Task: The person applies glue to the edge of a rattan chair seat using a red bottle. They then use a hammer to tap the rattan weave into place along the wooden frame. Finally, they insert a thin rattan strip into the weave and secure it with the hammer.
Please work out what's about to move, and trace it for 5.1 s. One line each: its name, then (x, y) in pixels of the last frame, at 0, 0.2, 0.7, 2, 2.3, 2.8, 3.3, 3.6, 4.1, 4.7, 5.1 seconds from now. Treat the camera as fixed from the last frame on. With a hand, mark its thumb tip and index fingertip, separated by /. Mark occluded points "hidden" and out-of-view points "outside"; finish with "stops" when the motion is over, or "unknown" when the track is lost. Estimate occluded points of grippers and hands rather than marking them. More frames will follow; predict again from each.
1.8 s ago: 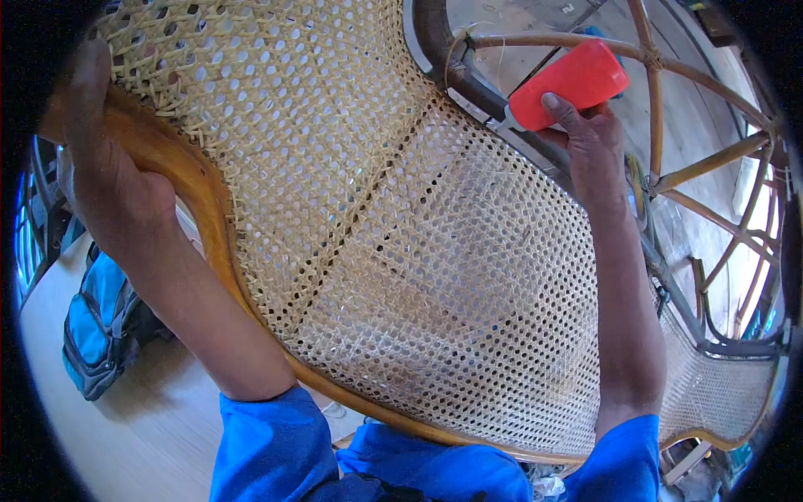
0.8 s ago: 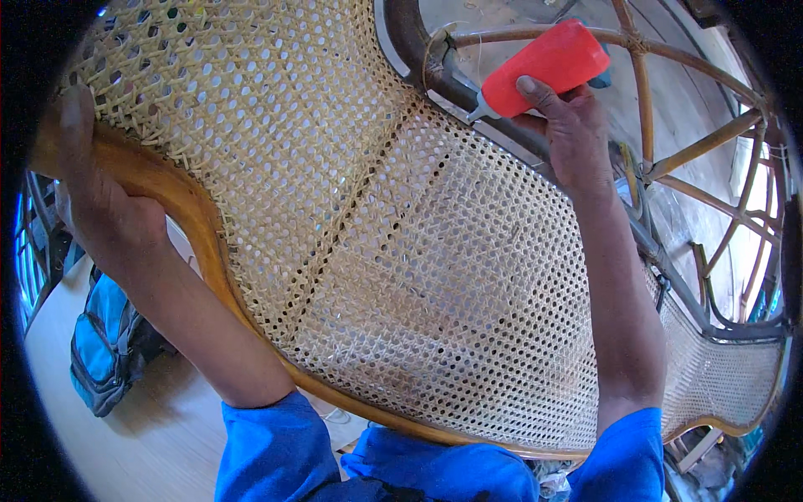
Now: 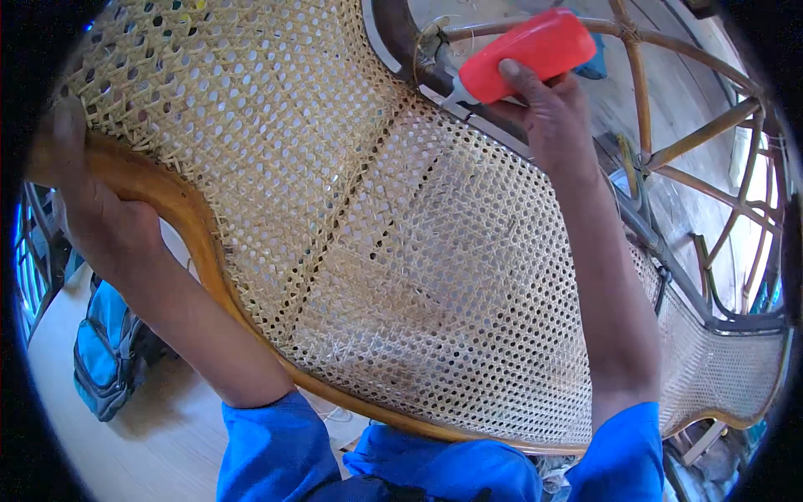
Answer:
red glue bottle: (526, 56) (529, 54) (508, 56) (506, 49) (494, 48) (513, 39) (501, 48) (492, 48) (509, 44) (502, 55) (497, 55)
woven rattan chair: (547, 289) (551, 286) (543, 286) (546, 285) (544, 284) (545, 281) (542, 276) (541, 278) (541, 275) (532, 277) (528, 280)
left hand: (88, 132)/(76, 113) (91, 109)/(90, 94) (92, 124)/(81, 110) (99, 129)/(79, 111) (70, 125)/(84, 107) (83, 111)/(83, 107) (77, 108)/(81, 104) (79, 128)/(77, 120) (78, 113)/(78, 104) stops
right hand: (502, 65)/(508, 49) (505, 63)/(517, 48) (482, 72)/(497, 53) (479, 65)/(494, 45) (469, 63)/(479, 49) (487, 46)/(500, 31) (476, 58)/(489, 42) (468, 58)/(480, 43) (485, 49)/(498, 35) (478, 63)/(489, 52) (471, 62)/(478, 46)

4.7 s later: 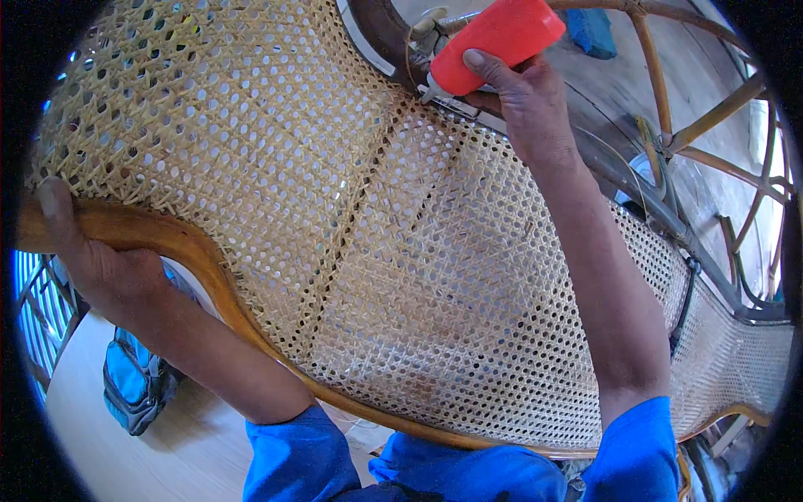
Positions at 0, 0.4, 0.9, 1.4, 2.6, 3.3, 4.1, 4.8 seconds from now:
red glue bottle: (496, 43) (489, 43) (518, 40) (495, 38) (492, 30) (478, 30) (484, 19) (498, 34)
woven rattan chair: (550, 286) (546, 288) (552, 285) (547, 281) (540, 280) (537, 282) stops
right hand: (470, 54)/(482, 40) (461, 54)/(468, 36) (494, 47)/(501, 29) (468, 46)/(479, 31) (460, 40)/(476, 27) (452, 37)/(466, 22) (454, 35)/(469, 18) (477, 35)/(484, 27)

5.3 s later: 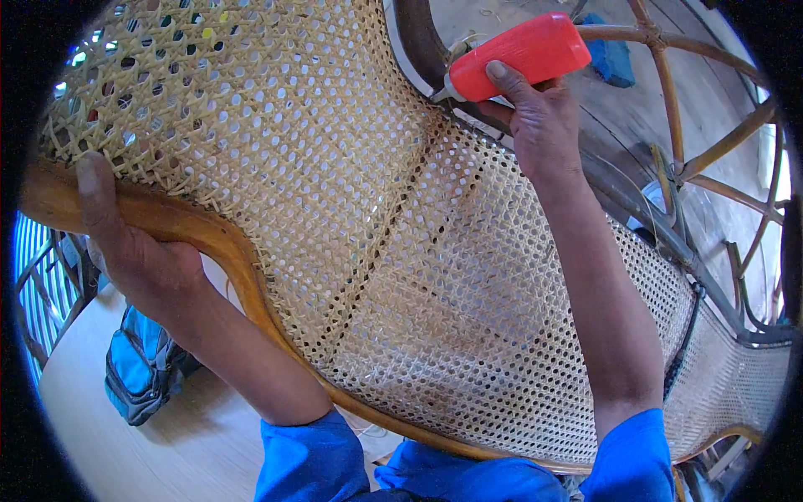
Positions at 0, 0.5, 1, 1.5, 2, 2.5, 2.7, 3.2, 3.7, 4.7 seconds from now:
red glue bottle: (518, 56) (509, 57) (502, 51) (510, 50) (510, 57) (520, 56) (516, 55) (508, 57) (504, 55) (672, 346)
woven rattan chair: (552, 301) (551, 297) (552, 302) (552, 303) (550, 300) (552, 300) (551, 301) (548, 299) (544, 296) (584, 333)
left hand: (94, 167)/(103, 155) (93, 165)/(101, 148) (96, 160)/(105, 148) (100, 164)/(97, 152) (96, 163)/(105, 143) (97, 169)/(97, 155) (97, 163)/(101, 151) (95, 162)/(104, 144) (94, 165)/(96, 150) (148, 103)/(159, 89)
right hand: (494, 64)/(507, 49) (485, 66)/(495, 51) (479, 58)/(490, 43) (488, 57)/(498, 41) (489, 63)/(498, 49) (501, 56)/(510, 46) (496, 55)/(510, 44) (489, 58)/(501, 48) (483, 58)/(498, 44) (692, 359)/(674, 329)

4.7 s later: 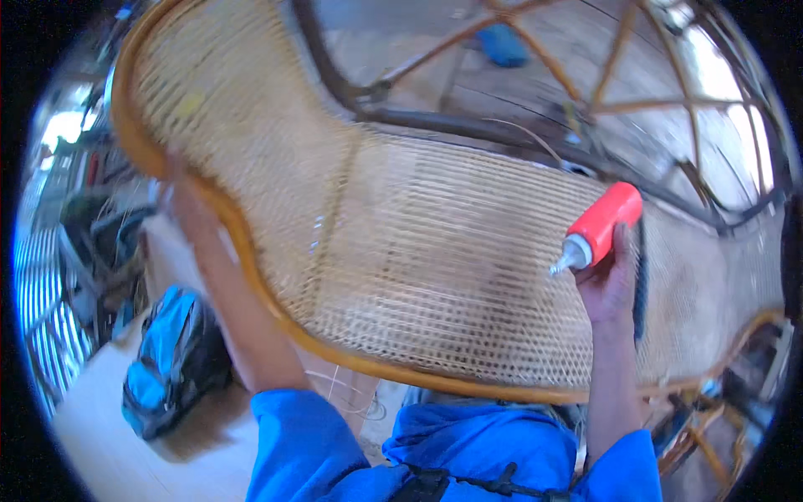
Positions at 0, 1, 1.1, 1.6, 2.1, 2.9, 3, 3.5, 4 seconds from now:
woven rattan chair: (514, 251) (517, 222) (491, 213) (488, 239) (499, 239) (519, 257) (524, 262) (512, 239) (508, 233)
hammer with blue grip: (641, 276) (641, 276) (641, 276) (641, 276) (641, 276) (641, 276) (641, 276) (641, 276) (626, 257)
left hand: (175, 147)/(175, 144) (153, 172)/(158, 162) (159, 171)/(164, 159) (145, 195)/(152, 180) (179, 190)/(183, 176) (193, 172)/(198, 185) (191, 172)/(199, 183) (190, 167)/(195, 192) (189, 163)/(197, 173)
right hand: (627, 224)/(599, 213) (630, 343)/(621, 337) (625, 339)/(617, 334) (601, 340)/(593, 334) (605, 371)/(599, 360) (622, 374)/(623, 366) (623, 372)/(622, 365) (639, 323)/(650, 318) (619, 276)/(623, 276)

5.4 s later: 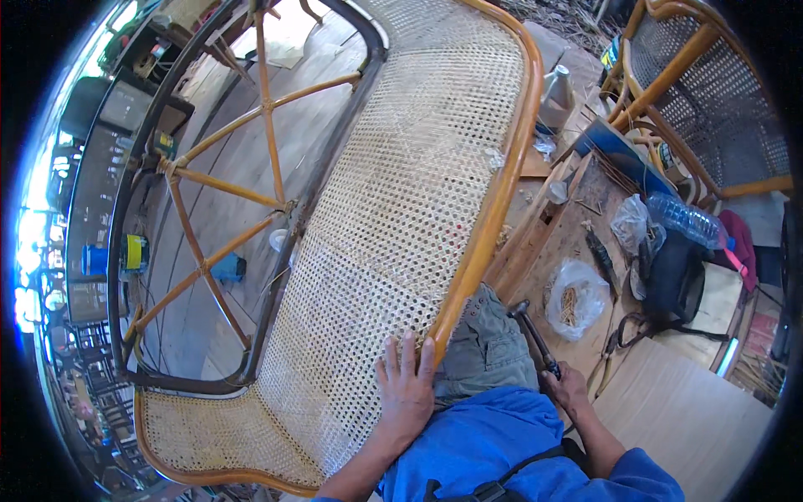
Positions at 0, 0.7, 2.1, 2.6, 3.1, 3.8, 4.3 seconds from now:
woven rattan chair: (370, 245) (345, 190) (265, 163) (237, 163) (303, 195) (315, 191) (333, 189)
short wooden plank: (533, 163) (533, 163) (495, 150) (417, 97) (393, 134) hidden hidden
left hand: (422, 380)/(426, 341) (359, 395)/(340, 352) (262, 412)/(224, 394) (252, 384)/(217, 358) (286, 373)/(251, 346) (294, 370)/(273, 336) (332, 382)/(308, 349)
right hand: (544, 376)/(555, 373) (466, 193)/(467, 189) (485, 176)/(483, 168) (420, 137)/(422, 133) (402, 138)/(407, 135) (368, 143)/(366, 142) (385, 151)/(383, 150)

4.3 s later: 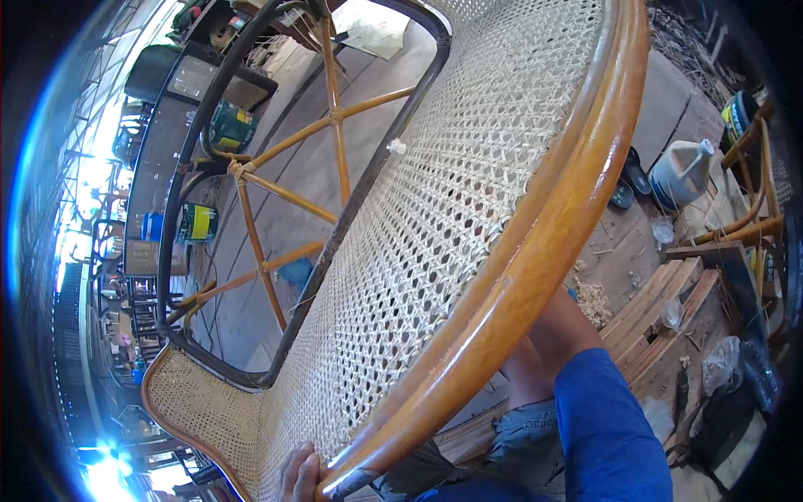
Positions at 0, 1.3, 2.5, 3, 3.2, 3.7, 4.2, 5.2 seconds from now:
woven rattan chair: (395, 257) (298, 329) (248, 351) (250, 350) (252, 348) (250, 348) (256, 346) (293, 342)
hammer with blue grip: hidden hidden (402, 66) (405, 91) (390, 74) (378, 81) (398, 109) (460, 44)
left hand: (330, 486)/(313, 453) (311, 456)/(283, 413) (297, 462)/(284, 419) (292, 462)/(279, 417) (295, 463)/(286, 416) (298, 465)/(284, 418) (305, 461)/(297, 417) (288, 450)/(269, 409)
right hand: (479, 202)/(478, 198) (580, 474)/(588, 453) (418, 63)/(425, 53) (407, 87)/(415, 80) (412, 80)/(419, 75) (390, 78)/(398, 72) (401, 100)/(413, 94) (441, 50)/(470, 37)

